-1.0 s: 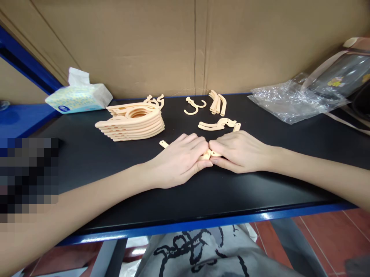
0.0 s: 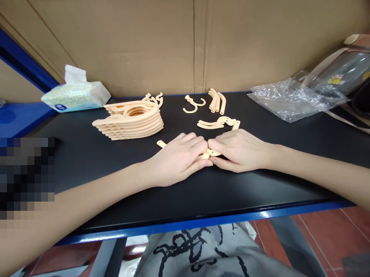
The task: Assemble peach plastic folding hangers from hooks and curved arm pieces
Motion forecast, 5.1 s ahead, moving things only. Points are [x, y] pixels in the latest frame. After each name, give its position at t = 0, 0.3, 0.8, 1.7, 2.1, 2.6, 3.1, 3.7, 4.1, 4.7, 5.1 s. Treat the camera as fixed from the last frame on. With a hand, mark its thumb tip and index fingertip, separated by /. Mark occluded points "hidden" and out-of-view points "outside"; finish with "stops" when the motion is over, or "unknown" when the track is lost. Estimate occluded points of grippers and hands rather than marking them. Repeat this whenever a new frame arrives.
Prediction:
peach hanger arm with attached curved clip: [184, 155] [185, 149] [187, 150] [189, 152] [189, 152] [188, 154] [187, 158] [196, 158] [197, 160] [200, 163] [203, 158]
peach hanger arm: [225, 141] [226, 139] [228, 137] [228, 142] [226, 140] [226, 141] [228, 143] [227, 129] [229, 130] [204, 136] [207, 140]
left hand: [213, 162]/[201, 161] [210, 155]/[202, 153] [209, 163]/[202, 157] [209, 165]/[207, 160] [210, 162]/[206, 159] [210, 164]/[205, 162] [213, 172]/[206, 161] [200, 163]/[213, 149] [201, 164]/[217, 150] [208, 171]/[213, 159] [205, 164]/[213, 157]
right hand: [211, 158]/[218, 156] [214, 151]/[218, 151] [218, 151]/[220, 150] [218, 157]/[223, 155] [217, 159]/[223, 155] [214, 160]/[222, 154] [213, 164]/[219, 157] [215, 142]/[223, 140] [221, 125]/[227, 129] [211, 150]/[204, 142] [214, 144]/[205, 138]

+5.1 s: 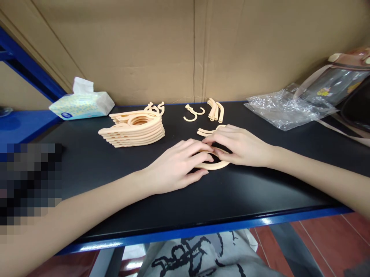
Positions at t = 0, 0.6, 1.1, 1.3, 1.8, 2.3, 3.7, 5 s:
peach hanger arm with attached curved clip: [203, 165] [211, 161] [212, 160] [212, 159] [216, 158] [219, 159] [221, 158] [222, 151]
peach hanger arm: [207, 148] [214, 146] [216, 146] [216, 146] [220, 145] [220, 150] [221, 153] [225, 158]
small peach curved clip piece: [211, 134] [212, 135] [215, 135] [214, 134] [216, 132] [214, 144] [204, 151] [210, 171]
small peach curved clip piece: [213, 131] [213, 131] [215, 134] [215, 132] [216, 138] [219, 132] hidden [218, 134]
left hand: [206, 171]/[213, 164] [199, 164]/[213, 159] [193, 162]/[216, 159] [194, 161]/[213, 158] [198, 164]/[217, 157] [202, 162]/[216, 154] [203, 153]/[200, 154] [215, 183]/[199, 170]
right hand: [214, 152]/[205, 146] [217, 134]/[214, 133] [217, 133]/[215, 135] [217, 132]/[215, 135] [218, 131]/[218, 133] [218, 143]/[213, 143] [214, 148]/[210, 146] [212, 168]/[210, 160]

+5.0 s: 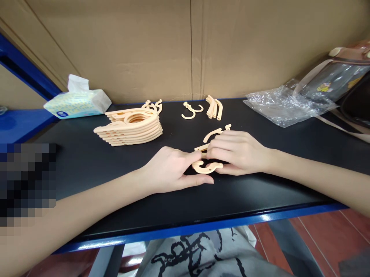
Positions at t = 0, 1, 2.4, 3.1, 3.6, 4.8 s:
small peach curved clip piece: [207, 169] [203, 168] [198, 166] stops
left hand: [212, 180]/[197, 168] [209, 173]/[188, 173] [203, 170]/[188, 174] [204, 169]/[189, 174] [204, 170]/[190, 174] [204, 172]/[193, 172]
right hand: [209, 166]/[208, 158] [206, 162]/[205, 154] [207, 159]/[203, 152] stops

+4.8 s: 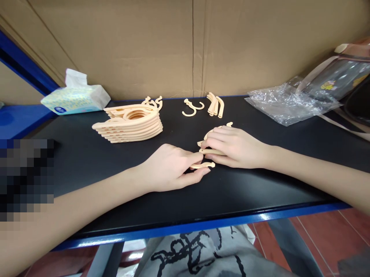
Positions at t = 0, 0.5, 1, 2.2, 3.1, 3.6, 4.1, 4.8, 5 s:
peach hanger arm with attached curved clip: [221, 142] [221, 141] [221, 141] [220, 138] [221, 135] [222, 131] [224, 118] [224, 115] [222, 116]
peach hanger arm: [223, 153] [223, 153] [223, 152] [224, 148] [226, 147] [227, 147] [229, 143] stops
small peach curved clip piece: [199, 165] [200, 165] [199, 165] [199, 166] [200, 166] [199, 166] [199, 166] [192, 156] [190, 153]
left hand: [205, 170]/[194, 170] [205, 170]/[193, 170] [205, 169]/[193, 170] [205, 170]/[192, 171] [205, 170]/[190, 171] [204, 170]/[193, 170] [205, 170]/[192, 171] [198, 158]/[186, 165] [195, 154]/[185, 161]
right hand: [207, 157]/[204, 150] [208, 156]/[204, 150] [208, 155]/[204, 149] [208, 152]/[205, 145] [208, 149]/[205, 143] [208, 153]/[207, 147] [207, 154]/[206, 144] [209, 151]/[208, 145] [209, 151]/[210, 146]

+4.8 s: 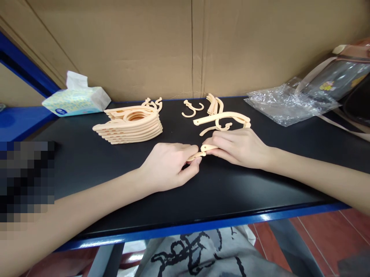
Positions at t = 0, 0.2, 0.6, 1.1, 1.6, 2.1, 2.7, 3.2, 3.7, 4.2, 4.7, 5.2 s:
peach hanger arm with attached curved clip: [223, 116] [221, 117] [220, 118] [221, 118] [220, 119] [220, 122] [219, 121] [218, 126] [215, 129] [207, 132] [206, 130] [225, 123]
peach hanger arm: [229, 143] [228, 143] [228, 148] [228, 149] [228, 149] [229, 147] [228, 149] [227, 152] [226, 154] [222, 158] [222, 161] [227, 165]
small peach curved clip piece: [192, 157] [190, 154] [189, 156] [191, 158] [191, 158] [191, 159] [191, 159] [192, 162] [192, 163] [192, 174] [192, 180] [194, 176]
left hand: [198, 159]/[186, 166] [195, 155]/[184, 162] [195, 157]/[188, 162] [196, 161]/[189, 162] [205, 162]/[190, 162] [201, 159]/[185, 164] [204, 162]/[190, 162] [203, 164]/[189, 165] [203, 163]/[189, 164] [209, 179]/[190, 172] [210, 191]/[190, 179] [195, 186]/[192, 188]
right hand: [209, 152]/[208, 146] [208, 152]/[209, 147] [208, 158]/[209, 153] [207, 159]/[210, 155] [208, 159]/[206, 153] [208, 157]/[206, 152] [208, 160]/[208, 154] [207, 163]/[209, 157] [207, 163]/[208, 158] [210, 177]/[206, 156] [210, 169]/[208, 153] [210, 148]/[214, 148]

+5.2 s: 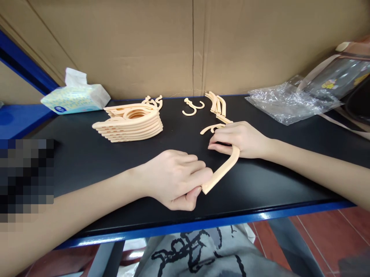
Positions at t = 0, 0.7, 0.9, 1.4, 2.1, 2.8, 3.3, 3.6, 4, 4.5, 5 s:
peach hanger arm: [228, 164] [223, 166] [221, 164] [221, 166] [220, 166] stops
small peach curved clip piece: [195, 174] [197, 169] [196, 167] [198, 170] [199, 169] [198, 167] stops
left hand: [195, 184]/[192, 186] [207, 168]/[220, 155] [207, 167]/[217, 155] [211, 200]/[215, 171] [209, 188]/[208, 178] [207, 182]/[208, 175] [207, 184]/[208, 175] [208, 184]/[208, 174] stops

